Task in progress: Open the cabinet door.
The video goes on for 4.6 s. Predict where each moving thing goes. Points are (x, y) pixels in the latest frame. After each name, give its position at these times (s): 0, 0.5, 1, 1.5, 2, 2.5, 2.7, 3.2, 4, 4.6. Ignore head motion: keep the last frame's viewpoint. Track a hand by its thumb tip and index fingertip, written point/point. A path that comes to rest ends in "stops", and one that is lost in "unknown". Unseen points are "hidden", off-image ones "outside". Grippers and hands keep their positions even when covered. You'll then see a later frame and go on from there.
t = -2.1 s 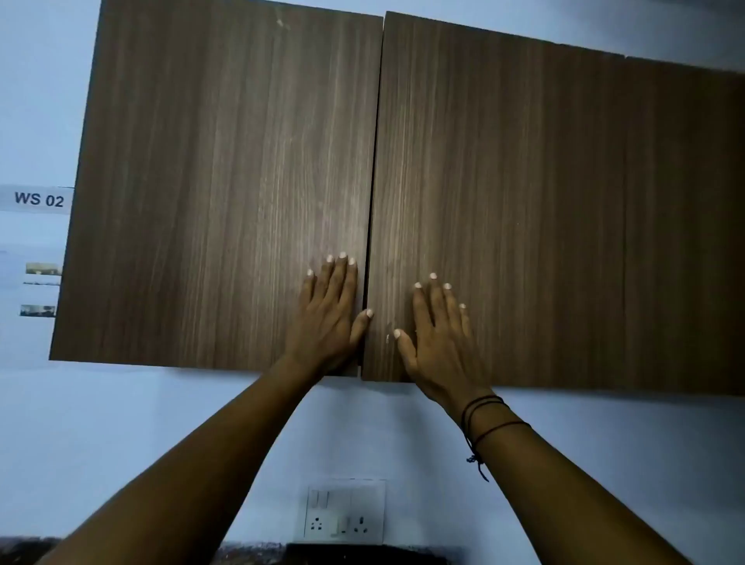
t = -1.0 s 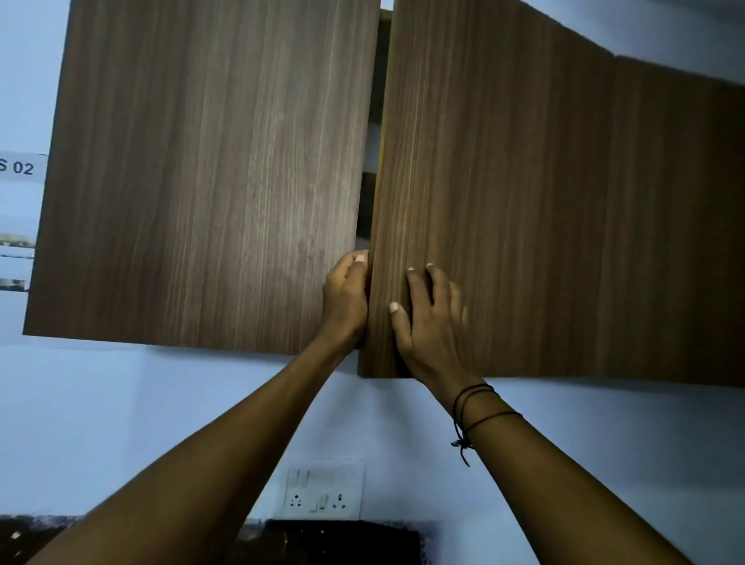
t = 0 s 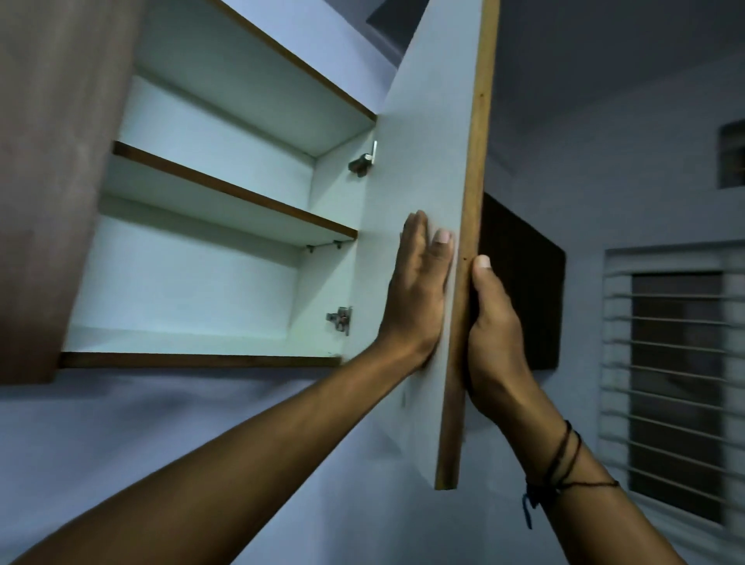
wood-grain cabinet door: (425, 221) (467, 237) (475, 242) (351, 245) (351, 245) (351, 245) (351, 245) hidden hidden hidden
wood-grain cabinet door: (52, 186) (52, 186) (52, 186) (52, 186) (52, 186) outside outside outside hidden hidden
left hand: (443, 231)/(419, 208) (561, 292)/(524, 250) (568, 305)/(535, 261) (411, 290)/(398, 251) (123, 268)/(105, 207) (66, 273)/(54, 211) (61, 270)/(43, 204) outside unknown
right hand: (473, 262)/(428, 268) (596, 301)/(554, 301) (610, 317)/(571, 319) (432, 306)/(445, 272) (148, 279)/(175, 247) (65, 255)/(99, 237) (77, 244)/(71, 245) outside unknown

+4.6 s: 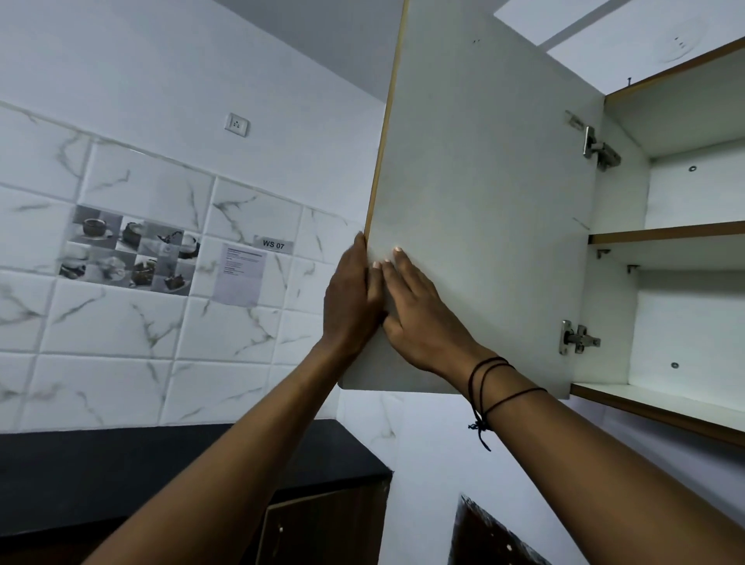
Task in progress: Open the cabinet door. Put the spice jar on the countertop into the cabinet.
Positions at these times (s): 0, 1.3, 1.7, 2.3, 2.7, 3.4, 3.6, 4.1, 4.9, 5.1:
wood-grain cabinet door: (483, 212) hidden hidden hidden hidden hidden hidden hidden (437, 268) (437, 268)
grey-lidded masala jar: hidden hidden outside outside outside outside outside outside (688, 437) (690, 395)
left hand: (375, 265)/(369, 236) outside outside outside outside outside outside outside (644, 384)/(678, 393) (650, 346)/(678, 354)
right hand: (387, 310)/(385, 256) outside outside outside outside outside outside outside (727, 436)/(727, 433) (728, 389)/(729, 392)

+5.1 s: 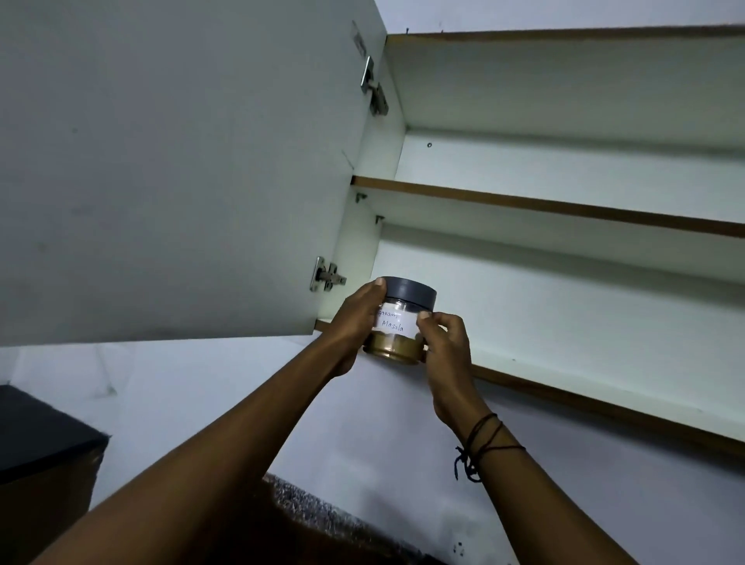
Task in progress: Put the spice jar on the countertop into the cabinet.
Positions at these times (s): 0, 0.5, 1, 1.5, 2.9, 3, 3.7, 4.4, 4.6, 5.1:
grey-lidded masala jar: (400, 320) (390, 298) (376, 296) (373, 300) hidden hidden hidden (369, 301) stops
grey-lidded black pepper jar: hidden hidden hidden hidden outside outside outside outside (402, 460) (436, 334)
left hand: (382, 279)/(399, 287) (364, 286)/(372, 277) (361, 296)/(370, 285) (367, 298)/(376, 297) outside outside outside outside/(359, 561) (376, 434)/(404, 436) (413, 319)/(413, 321)
right hand: (424, 314)/(424, 317) (405, 306)/(408, 298) (370, 314)/(371, 301) (381, 312)/(381, 308) outside outside outside outside (423, 459)/(425, 449) (447, 352)/(445, 327)

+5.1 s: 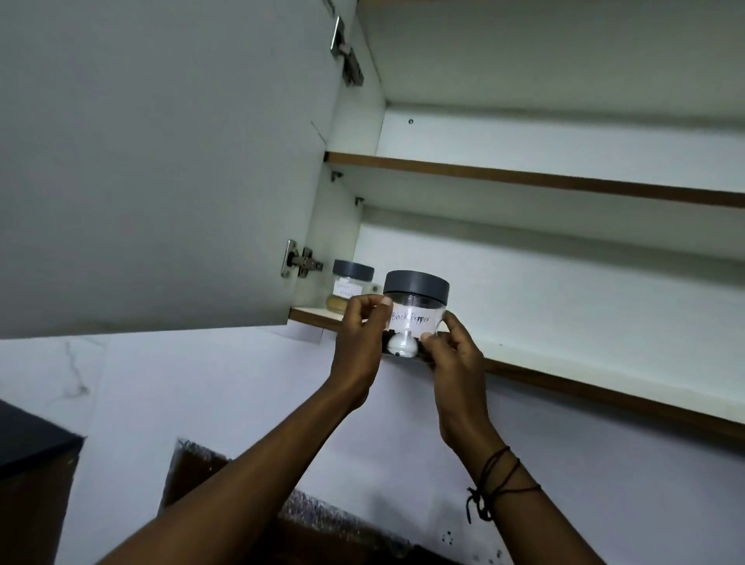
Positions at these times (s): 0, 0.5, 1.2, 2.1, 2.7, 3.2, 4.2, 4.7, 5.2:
grey-lidded black pepper jar: (412, 316) (395, 279) (389, 292) hidden hidden hidden hidden (386, 291) (386, 291)
steel-lidded red chilli powder jar: outside outside outside outside outside outside outside outside (443, 380)
left hand: (389, 301)/(390, 303) (372, 285)/(381, 285) (376, 301)/(377, 300) outside outside outside outside (381, 523)/(391, 527) (423, 341)/(432, 346)
right hand: (425, 335)/(424, 309) (405, 299)/(408, 292) (394, 307)/(396, 303) outside outside outside outside (413, 561)/(407, 541) (470, 370)/(468, 359)

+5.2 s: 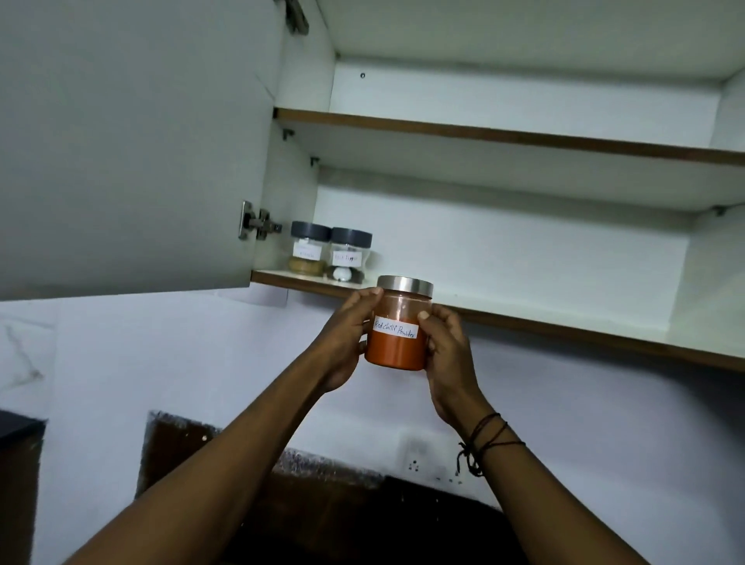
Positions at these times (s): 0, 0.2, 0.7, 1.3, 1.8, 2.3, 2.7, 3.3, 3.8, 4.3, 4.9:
steel-lidded red chilli powder jar: (399, 324) (411, 283) (405, 243) (392, 256) stops
steel-lidded cloves jar: outside outside outside outside outside outside outside outside outside outside (457, 371)
left hand: (381, 292)/(390, 297) (392, 275)/(396, 261) (389, 235)/(382, 224) (375, 256)/(384, 254) (383, 257)/(389, 261) (403, 432)/(419, 438) outside outside outside outside (427, 356)/(440, 352)
right hand: (423, 315)/(422, 306) (435, 274)/(438, 278) (422, 256)/(416, 245) (396, 281)/(394, 271) (408, 264)/(411, 264) (404, 452)/(391, 429) outside outside outside outside (473, 373)/(479, 364)

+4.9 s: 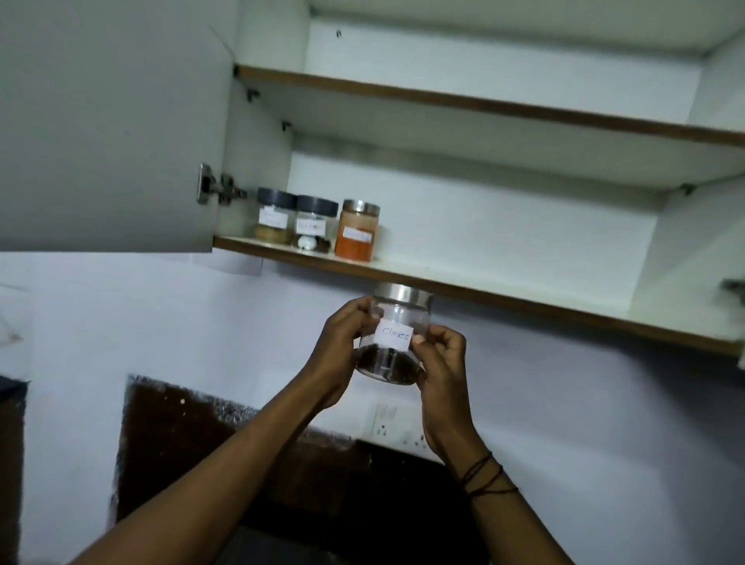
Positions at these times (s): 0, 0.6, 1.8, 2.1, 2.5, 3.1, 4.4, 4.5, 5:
steel-lidded cloves jar: (395, 334) (424, 210) (408, 229) (413, 251) stops
steel-lidded cinnamon jar: outside outside outside outside outside outside outside outside (489, 459)
left hand: (372, 321)/(387, 318) (397, 203)/(398, 211) (393, 238)/(393, 247) (407, 293)/(421, 290) outside outside outside outside (422, 395)/(428, 396)
right hand: (416, 339)/(423, 330) (428, 235)/(439, 214) (412, 252)/(420, 249) (417, 299)/(409, 290) outside outside outside outside (467, 421)/(467, 412)

